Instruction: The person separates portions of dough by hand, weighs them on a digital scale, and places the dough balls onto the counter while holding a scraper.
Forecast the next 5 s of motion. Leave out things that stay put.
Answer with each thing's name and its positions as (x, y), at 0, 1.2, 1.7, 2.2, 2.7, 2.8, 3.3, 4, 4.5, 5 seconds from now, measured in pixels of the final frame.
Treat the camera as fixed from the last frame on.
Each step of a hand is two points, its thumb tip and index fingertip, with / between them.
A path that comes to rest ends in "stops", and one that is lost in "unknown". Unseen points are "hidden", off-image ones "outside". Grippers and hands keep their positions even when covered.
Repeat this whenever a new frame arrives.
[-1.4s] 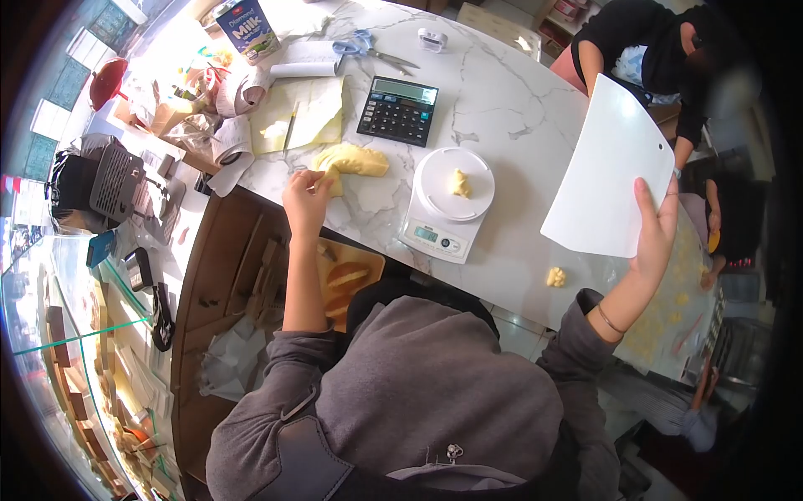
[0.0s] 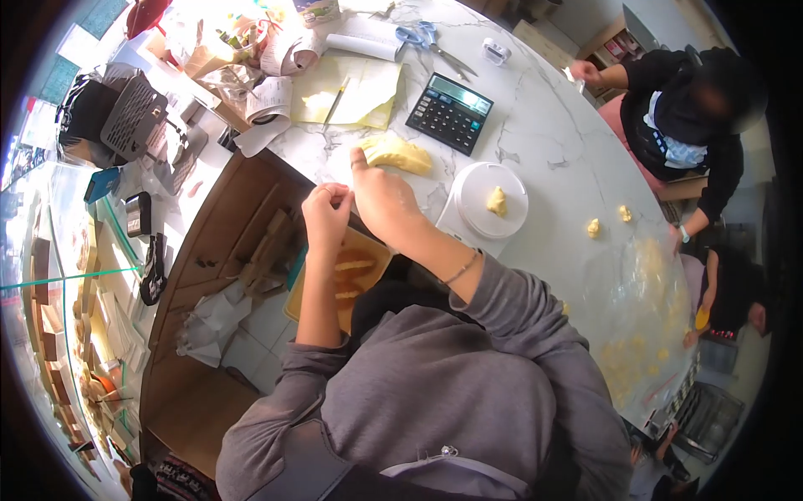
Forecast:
white plastic dough scraper: (355, 167) (632, 240) (634, 249) (639, 268) (639, 275) (639, 276) (633, 296) (633, 304) (586, 228) (347, 149)
long strip of yellow dough: (394, 153) (394, 153) (394, 153) (394, 153) (394, 153) (394, 153) (394, 153) (394, 153) (394, 153) (358, 178)
left hand: (351, 196)/(346, 191) (500, 207)/(509, 185) (446, 171)/(449, 153) (435, 169)/(438, 155) (388, 166)/(391, 156) (426, 169)/(432, 160) (500, 208)/(501, 193) (557, 257)/(562, 249) (443, 196)/(442, 185) (368, 194)/(340, 167)
right hand: (361, 188)/(363, 150) (656, 249)/(672, 228) (658, 264)/(679, 245) (662, 286)/(680, 269) (660, 293)/(677, 280) (661, 295)/(678, 281) (653, 313)/(669, 302) (654, 322)/(668, 314) (613, 243)/(638, 213) (368, 156)/(356, 125)

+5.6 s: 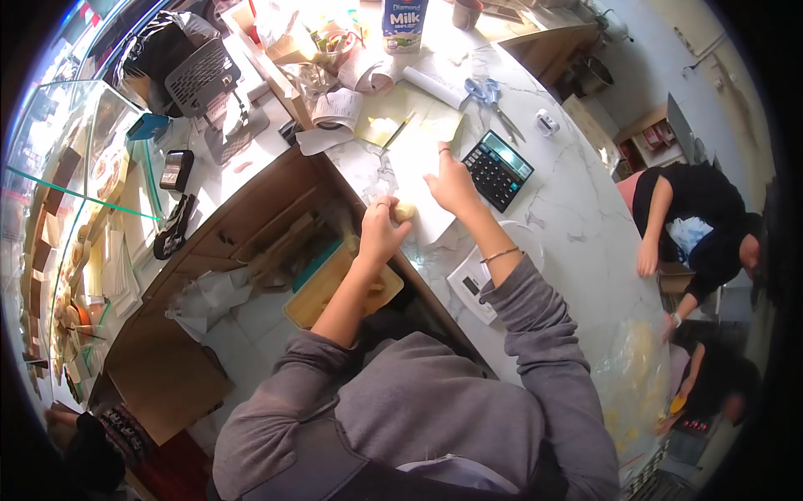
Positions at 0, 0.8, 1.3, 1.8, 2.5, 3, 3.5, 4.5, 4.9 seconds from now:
white plastic dough scraper: (422, 185) (429, 207) (428, 182) (622, 225) (624, 251) (453, 209) (414, 200) (588, 186) (644, 274)
long strip of yellow dough: (403, 210) hidden hidden (441, 198) (441, 198) (417, 202) (449, 195) stops
small yellow dough ball: hidden (413, 222) (403, 230) (524, 251) stops
left hand: (406, 223)/(396, 202) (410, 228)/(407, 216) (401, 235)/(398, 227) (515, 262)/(517, 251) (485, 209)/(484, 201) (416, 219)/(407, 202) (410, 217)/(408, 206) (489, 243)/(488, 224) (521, 266)/(528, 256)
right hand: (426, 176)/(445, 144) (433, 211)/(439, 177) (425, 188)/(443, 151) (643, 233)/(664, 208) (647, 259)/(665, 237) (461, 207)/(480, 170) (423, 203)/(429, 170) (603, 188)/(622, 167) (661, 285)/(683, 269)

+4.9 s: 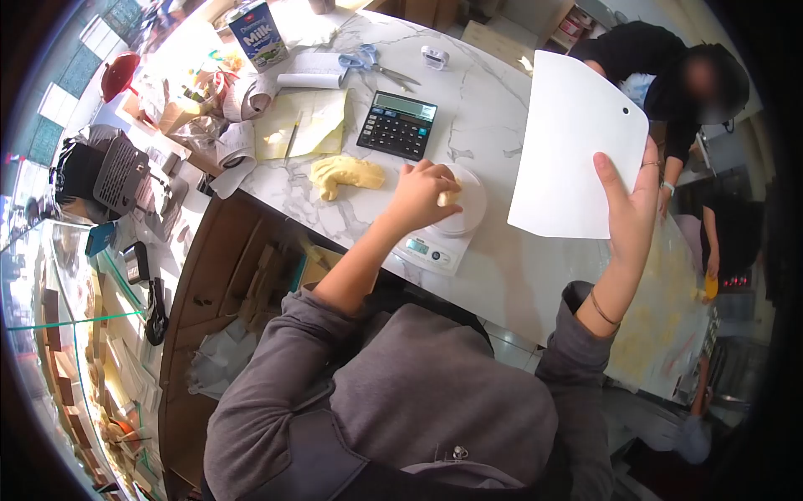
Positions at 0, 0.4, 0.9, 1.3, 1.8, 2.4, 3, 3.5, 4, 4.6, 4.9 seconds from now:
white plastic dough scraper: (577, 150) (605, 164) (607, 167) (620, 177) (623, 199) (633, 236) (642, 270) (517, 183) (321, 181) (295, 162) (335, 151)
long strip of yellow dough: (344, 173) (344, 173) (344, 173) (344, 173) (344, 173) (344, 173) (344, 173) (344, 173) (316, 190) (325, 182) (330, 178)
left hand: (454, 205)/(456, 192) (408, 176)/(407, 159) (390, 171)/(389, 158) (390, 170)/(391, 158) (396, 171)/(399, 159) (453, 202)/(457, 188) (529, 257)/(533, 247) (354, 194)/(330, 172) (332, 205)/(294, 176) (326, 199)/(313, 186) (319, 207)/(308, 192)
right hand: (602, 153)/(625, 124) (634, 173)/(654, 149) (637, 178)/(658, 155) (648, 193)/(672, 174) (653, 213)/(674, 197) (657, 251)/(680, 237) (664, 286)/(684, 276) (545, 189)/(568, 152) (323, 171)/(314, 143) (301, 162)/(295, 135) (341, 147)/(347, 106)

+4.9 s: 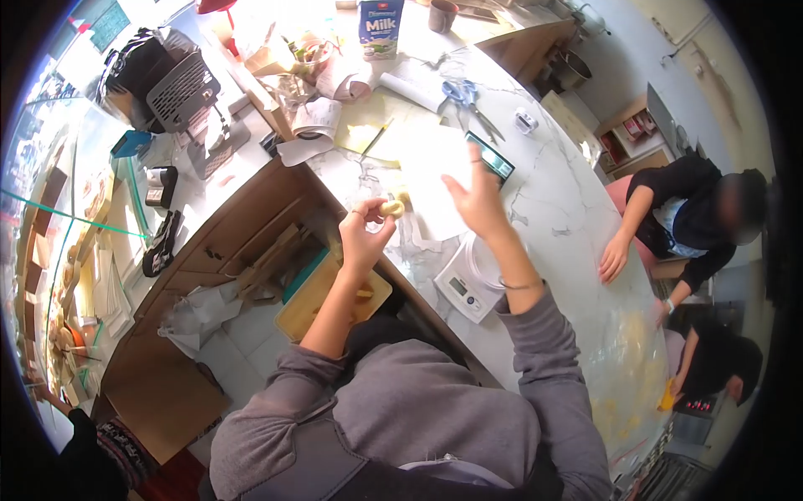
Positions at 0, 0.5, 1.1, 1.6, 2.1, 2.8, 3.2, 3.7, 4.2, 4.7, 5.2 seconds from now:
white plastic dough scraper: (437, 178) (592, 228) (419, 197) (384, 181) (495, 183) (617, 314) (626, 326) (625, 338) (636, 349) (636, 343) (635, 341)
small yellow dough ball: (393, 208) (444, 227) (503, 252) stops
left hand: (391, 218)/(387, 201) (501, 257)/(511, 243) (396, 202)/(391, 192) (400, 202)/(395, 194) (431, 228)/(425, 215) (495, 257)/(511, 242) (462, 223)/(473, 213) (465, 218)/(475, 211) (431, 225)/(441, 216) (414, 215)/(419, 206) (501, 250)/(507, 234)
right hand: (444, 177)/(464, 143) (613, 236)/(637, 214) (420, 188)/(430, 157) (391, 183)/(389, 155) (512, 183)/(535, 151) (635, 324)/(655, 312) (643, 342)/(664, 330) (639, 356)/(659, 349) (649, 369)/(666, 360) (651, 361)/(667, 353) (649, 360)/(663, 351)

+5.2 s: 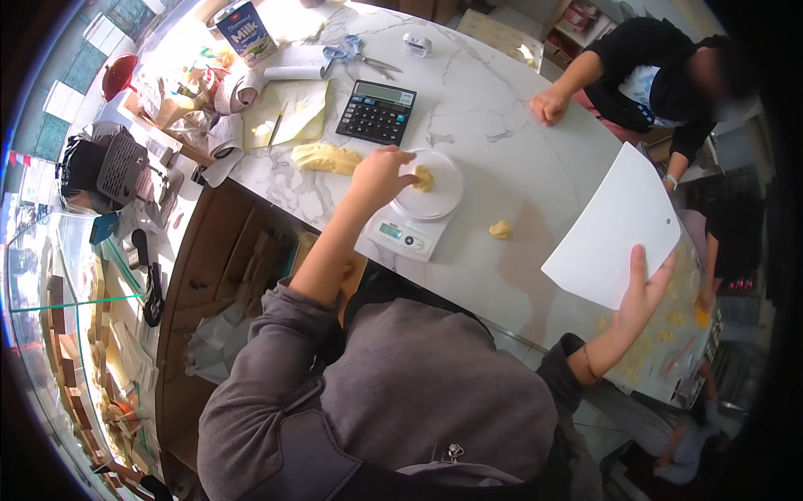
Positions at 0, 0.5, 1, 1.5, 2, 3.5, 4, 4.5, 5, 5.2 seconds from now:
white plastic dough scraper: (616, 228) (630, 271) (620, 290) (331, 155) (305, 164) (528, 194) (529, 200) (535, 212) (529, 207) (512, 201)
long strip of yellow dough: (326, 158) (326, 158) (326, 158) (307, 156) (300, 169) (323, 159) stops
small yellow dough ball: (423, 179) (517, 233) hidden hidden hidden hidden hidden hidden hidden hidden
left hand: (413, 177)/(414, 159) (512, 234)/(518, 226) (524, 274)/(545, 255) (307, 174)/(285, 143) (305, 181)/(288, 152) (320, 166)/(285, 134) (292, 169)/(271, 155) (304, 175)/(290, 166) (319, 177)/(312, 168) (401, 200)/(395, 183)
right hand: (642, 248)/(662, 231) (650, 292)/(671, 282) (640, 304)/(659, 292) (335, 142)/(343, 100) (306, 151)/(299, 119) (555, 199)/(581, 167) (556, 207)/(580, 177) (561, 220)/(588, 192) (554, 214)/(580, 186) (539, 207)/(562, 177)

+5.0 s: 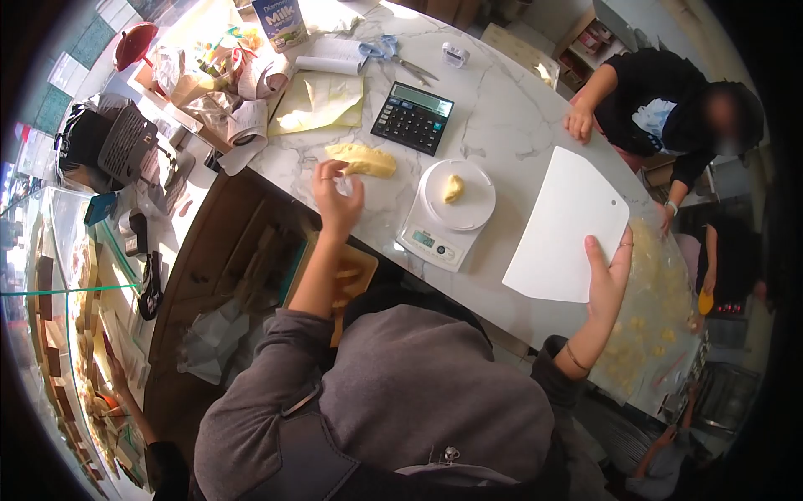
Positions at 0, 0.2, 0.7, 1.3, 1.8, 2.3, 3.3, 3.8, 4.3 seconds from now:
white plastic dough scraper: (568, 228) (555, 222) (488, 190) (481, 184) (541, 193) (571, 221) (372, 169) (358, 175) (573, 101)
long strip of yellow dough: (361, 159) (361, 159) (361, 159) (361, 159) (361, 159) (361, 159) (333, 155) (346, 156) (359, 158)
left hand: (357, 177)/(351, 167) (441, 209)/(438, 192) (449, 187)/(446, 180) (449, 187)/(448, 183) (348, 162)/(341, 160) (350, 165)/(345, 153) (340, 171)/(336, 166) (338, 174)/(334, 169) (439, 179)/(435, 152)
right hand: (592, 237)/(613, 214) (580, 229)/(599, 204) (505, 186)/(523, 158) (499, 183)/(525, 166) (566, 193)/(583, 184) (596, 228)/(613, 217) (376, 166)/(379, 125) (359, 163)/(358, 130) (607, 109)/(628, 81)

